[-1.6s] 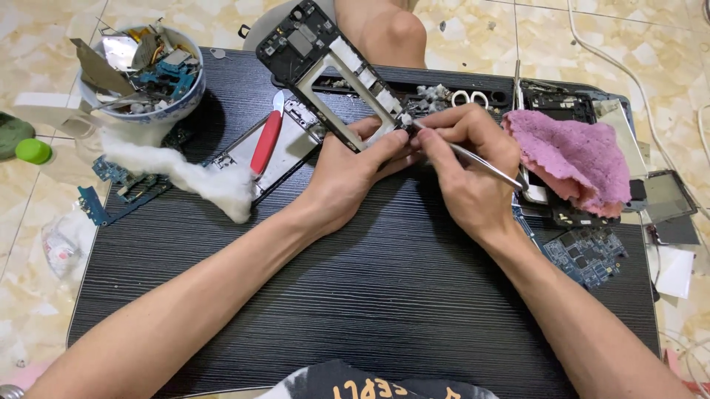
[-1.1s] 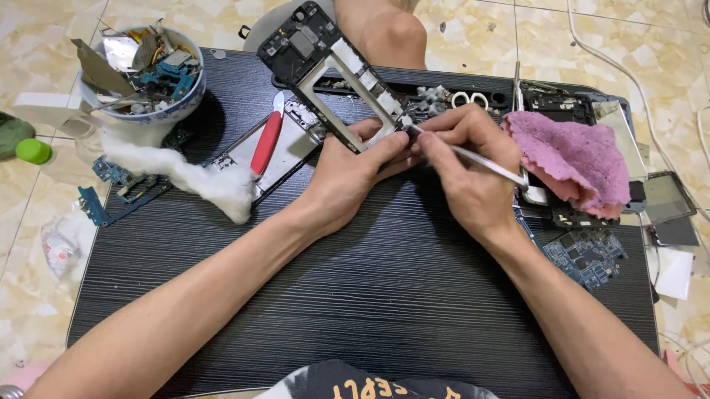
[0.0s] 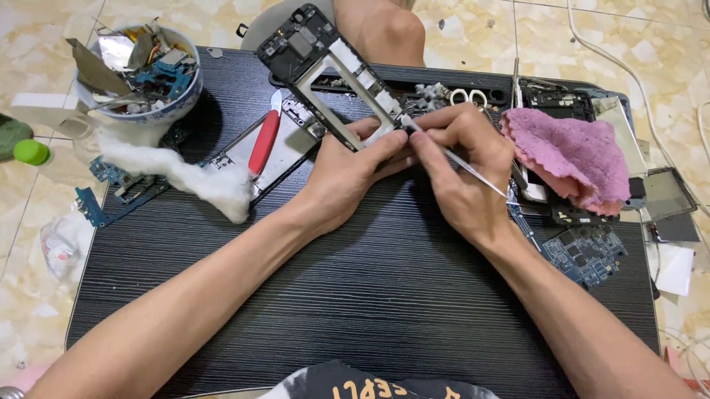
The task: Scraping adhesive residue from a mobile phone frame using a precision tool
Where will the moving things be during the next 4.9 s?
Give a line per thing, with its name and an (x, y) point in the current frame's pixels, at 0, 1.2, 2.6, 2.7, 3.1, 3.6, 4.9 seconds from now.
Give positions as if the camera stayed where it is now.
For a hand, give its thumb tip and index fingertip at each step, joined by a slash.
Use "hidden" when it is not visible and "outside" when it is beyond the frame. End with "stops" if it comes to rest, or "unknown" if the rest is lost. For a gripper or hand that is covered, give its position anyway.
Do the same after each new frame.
black and silver phone frame: (332, 82) (332, 82) (334, 79) (337, 81) (324, 86) (289, 92) (237, 133)
metal tweezers: (458, 161) (466, 155) (461, 160) (471, 149) (481, 150) (464, 153) (380, 127)
left hand: (404, 134)/(405, 122) (405, 131)/(402, 125) (408, 139)/(411, 128) (408, 137)/(408, 126) (397, 133)/(397, 121) (362, 120)/(357, 102) (287, 121)/(316, 126)
right hand: (414, 134)/(428, 150) (418, 132)/(432, 147) (414, 137)/(427, 150) (428, 126)/(436, 144) (436, 125)/(451, 133) (427, 129)/(431, 134) (343, 131)/(350, 126)

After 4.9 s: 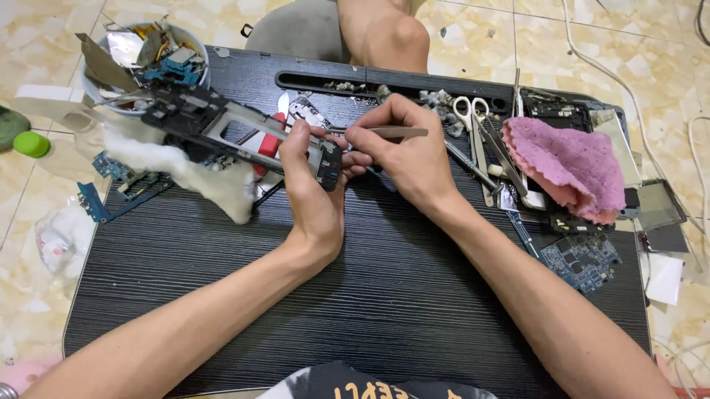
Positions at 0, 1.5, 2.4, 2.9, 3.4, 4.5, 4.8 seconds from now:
black and silver phone frame: (242, 135) (344, 75) (339, 75) (332, 80) stops
metal tweezers: (383, 132) (439, 169) (436, 168) (429, 184) (426, 175) (449, 176) (424, 181)
small grey cotton wad: hidden (384, 130) (391, 120) (387, 126) (384, 127) (410, 126) (380, 130)
left hand: (292, 125)/(320, 129) (299, 75)/(401, 110) (299, 74)/(394, 104) (294, 76)/(393, 102) (293, 76)/(388, 106) stops
right hand: (346, 136)/(353, 131) (411, 159)/(432, 171) (412, 152)/(429, 165) (405, 162)/(419, 173) (404, 160)/(420, 175) (428, 156)/(438, 171) (403, 164)/(416, 179)

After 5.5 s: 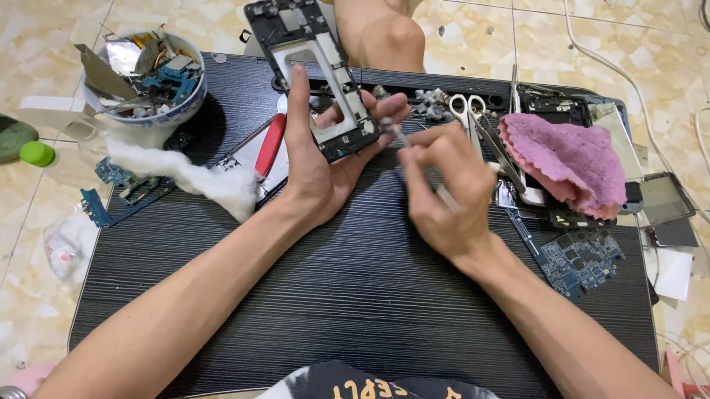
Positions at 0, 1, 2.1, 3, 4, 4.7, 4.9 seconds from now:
black and silver phone frame: (313, 79) (219, 103) (362, 79) (367, 88) (381, 90) (372, 126) (378, 130)
metal tweezers: (426, 170) (385, 134) (449, 170) (450, 185) (456, 181) (460, 188) (424, 184)
left hand: (291, 77)/(366, 103) (283, 89)/(309, 103) (319, 71)/(403, 95) (322, 80)/(417, 87) (358, 78)/(393, 78) (348, 128)/(348, 90) (358, 141)/(358, 94)
right hand: (405, 151)/(408, 164) (353, 137)/(362, 129) (407, 161)/(424, 148) (412, 154)/(431, 167) (414, 171)/(427, 171) (418, 192)/(415, 169) (443, 230)/(400, 146)

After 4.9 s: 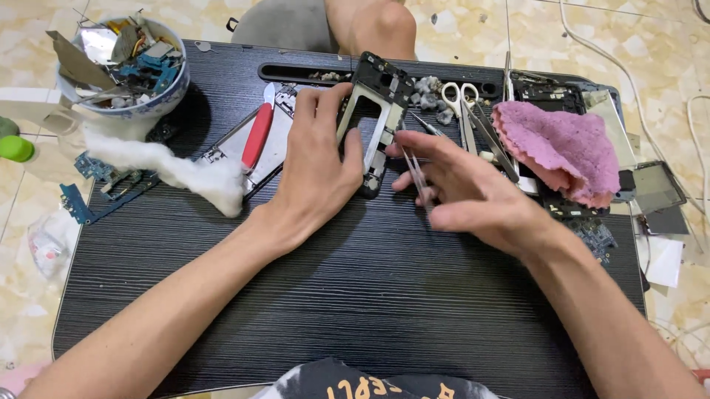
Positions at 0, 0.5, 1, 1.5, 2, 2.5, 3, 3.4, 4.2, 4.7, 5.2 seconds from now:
metal tweezers: (417, 177) (395, 168) (395, 164) (394, 160) (393, 157) (392, 159) (393, 158) hidden hidden hidden hidden
left hand: (350, 133)/(349, 85) (378, 147)/(380, 140) (378, 148)/(390, 139) (379, 144)/(387, 126) (378, 144)/(385, 127) (376, 143)/(385, 127) (376, 141)/(384, 126) (381, 143)/(398, 106) (371, 135)/(380, 120) stops
right hand: (436, 223)/(393, 138) (408, 182)/(398, 167) (409, 171)/(396, 162) (412, 160)/(400, 149) (408, 161)/(395, 149) (405, 164)/(392, 149) (405, 152)/(396, 152) (422, 151)/(408, 153) (408, 167)/(395, 159) (402, 163)/(383, 161) (399, 163)/(381, 164)

